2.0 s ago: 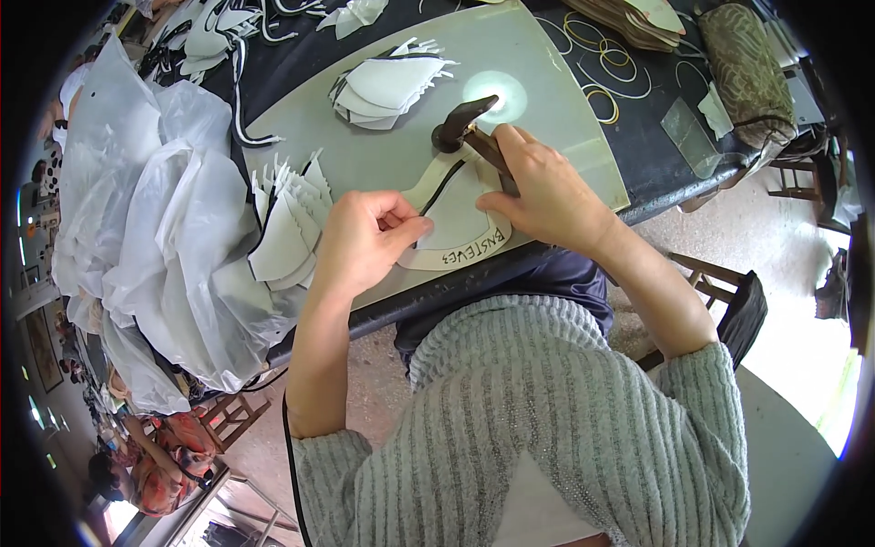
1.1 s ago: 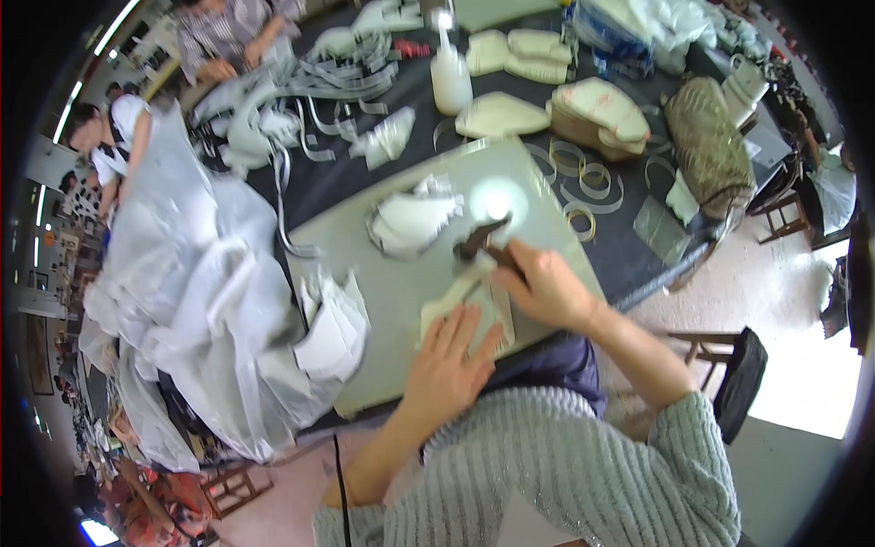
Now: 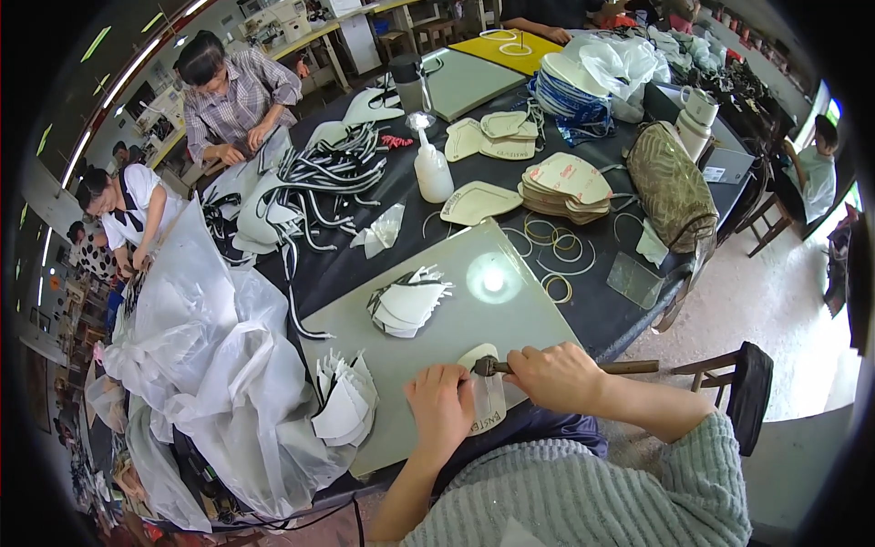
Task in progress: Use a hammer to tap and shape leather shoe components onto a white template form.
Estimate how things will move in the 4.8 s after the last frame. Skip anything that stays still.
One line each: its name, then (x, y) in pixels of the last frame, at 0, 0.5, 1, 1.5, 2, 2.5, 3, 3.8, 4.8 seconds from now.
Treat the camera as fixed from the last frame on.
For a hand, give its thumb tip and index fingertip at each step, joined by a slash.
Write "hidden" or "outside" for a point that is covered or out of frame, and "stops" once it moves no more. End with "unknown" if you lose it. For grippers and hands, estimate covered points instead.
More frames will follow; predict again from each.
hammer with wooden handle: (536, 368) (529, 347) (522, 346) (527, 356) (530, 355) (521, 354) (521, 336) (526, 354) (519, 358)
left hand: (468, 383)/(463, 378) (467, 379)/(467, 371) (469, 385)/(472, 374) (469, 391)/(467, 376) (467, 379)/(465, 374) (466, 391)/(470, 374) (464, 390)/(470, 373) (466, 392)/(469, 379) (464, 403)/(467, 387)
right hand: (508, 379)/(525, 366) (515, 363)/(531, 350) (507, 363)/(525, 349) (513, 366)/(529, 353) (516, 365)/(533, 352) (509, 362)/(528, 349) (503, 355)/(524, 345) (510, 367)/(529, 355) (504, 371)/(526, 361)

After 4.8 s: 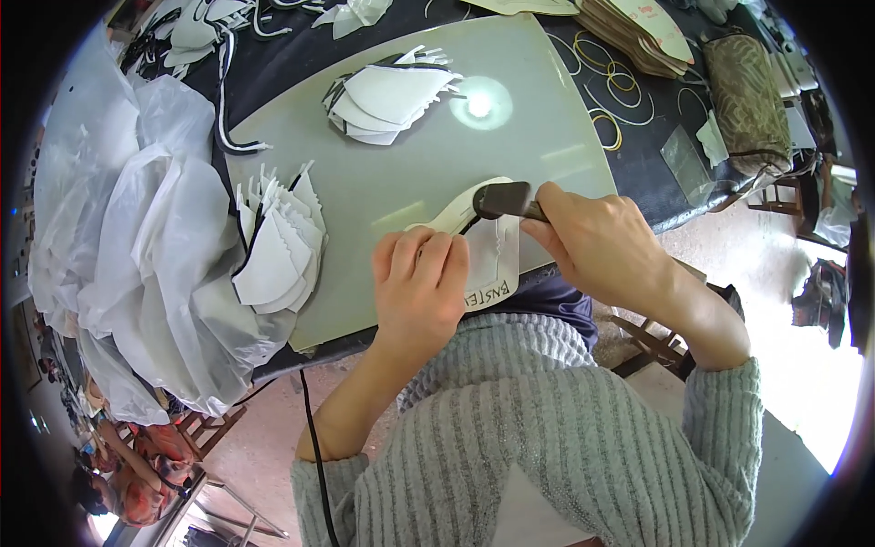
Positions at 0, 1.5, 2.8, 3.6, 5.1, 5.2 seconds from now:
hammer with wooden handle: (552, 217) (542, 239) (516, 268) (495, 248) (568, 213) (561, 222)
cream template with handwritten letters: (476, 248) (480, 258) (471, 267) (457, 244) (476, 248) (477, 250)
white shoe piece with black trim: (480, 252) (479, 267) (466, 284) (453, 266) (478, 252) (479, 254)
left hand: (453, 261)/(463, 240) (438, 277)/(447, 258) (428, 280)/(425, 264) (429, 266)/(392, 252) (461, 245)/(445, 209) (461, 244)/(446, 213)
right hand: (527, 230)/(559, 223) (516, 254)/(548, 240) (491, 281)/(525, 260) (463, 257)/(493, 242) (536, 218)/(564, 208) (530, 220)/(560, 209)

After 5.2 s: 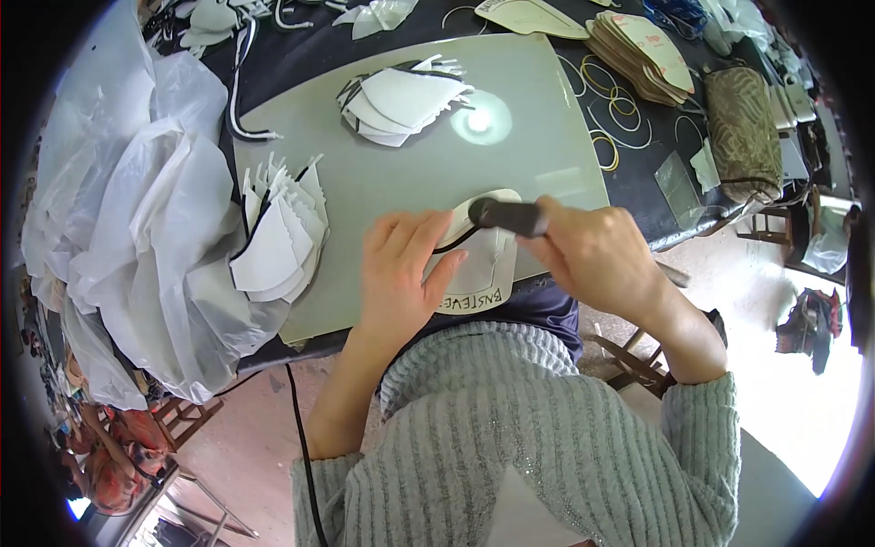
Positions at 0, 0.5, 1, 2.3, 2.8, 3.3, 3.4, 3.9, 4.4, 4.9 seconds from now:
hammer with wooden handle: (555, 232) (538, 215) (523, 216) (537, 177) (519, 212) (532, 203) (534, 200) (539, 198) (534, 199) (506, 197)
cream template with handwritten letters: (473, 256) (478, 261) (475, 264) (486, 264) (453, 251) (453, 245) (456, 242) (456, 252) (467, 253) (460, 249)
white shoe piece with black trim: (474, 260) (473, 261) (472, 265) (502, 218) (273, 246) (275, 249) stops
white shoe piece with black trim: (409, 97) (409, 97) (409, 97) (409, 97) (409, 97) (414, 100) (419, 93) (448, 214) (457, 242) (458, 241)
left hand: (457, 249)/(446, 218) (460, 228)/(460, 207) (461, 238)/(451, 216) (470, 227)/(448, 206) (241, 257)/(234, 247) (388, 104)/(405, 70) (385, 97)/(397, 67) (433, 227)/(428, 187) (450, 257)/(439, 212) (449, 256)/(442, 208)
right hand: (527, 228)/(555, 220) (508, 244)/(529, 219) (505, 248)/(528, 221) (491, 183)/(501, 161) (477, 228)/(498, 218) (499, 200)/(513, 198) (502, 197)/(515, 197) (511, 201)/(514, 201) (506, 205)/(512, 203) (479, 230)/(507, 204)

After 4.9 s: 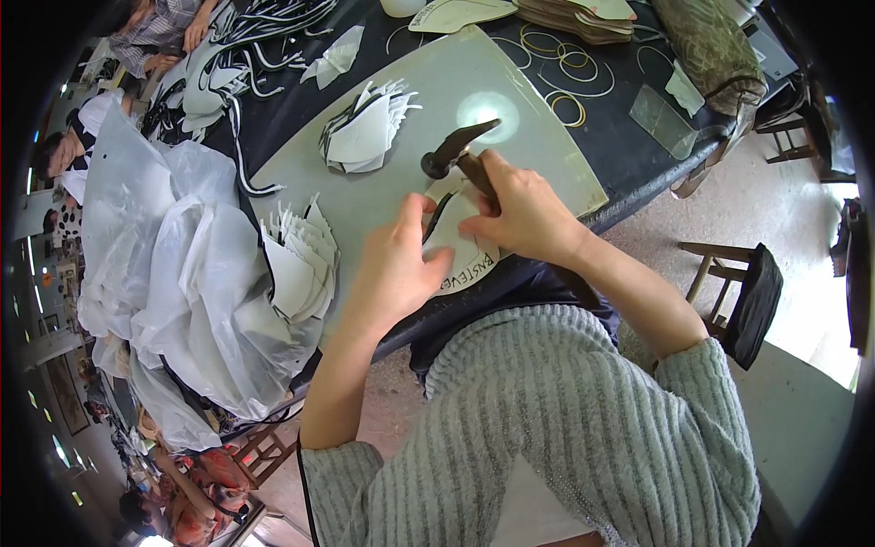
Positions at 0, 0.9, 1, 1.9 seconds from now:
left hand: (447, 249)/(428, 208) (421, 258)/(408, 264) (419, 262)/(408, 265) (437, 270)/(452, 223)
right hand: (466, 219)/(486, 189) (468, 224)/(484, 188) (468, 225)/(486, 188) (476, 202)/(495, 177)

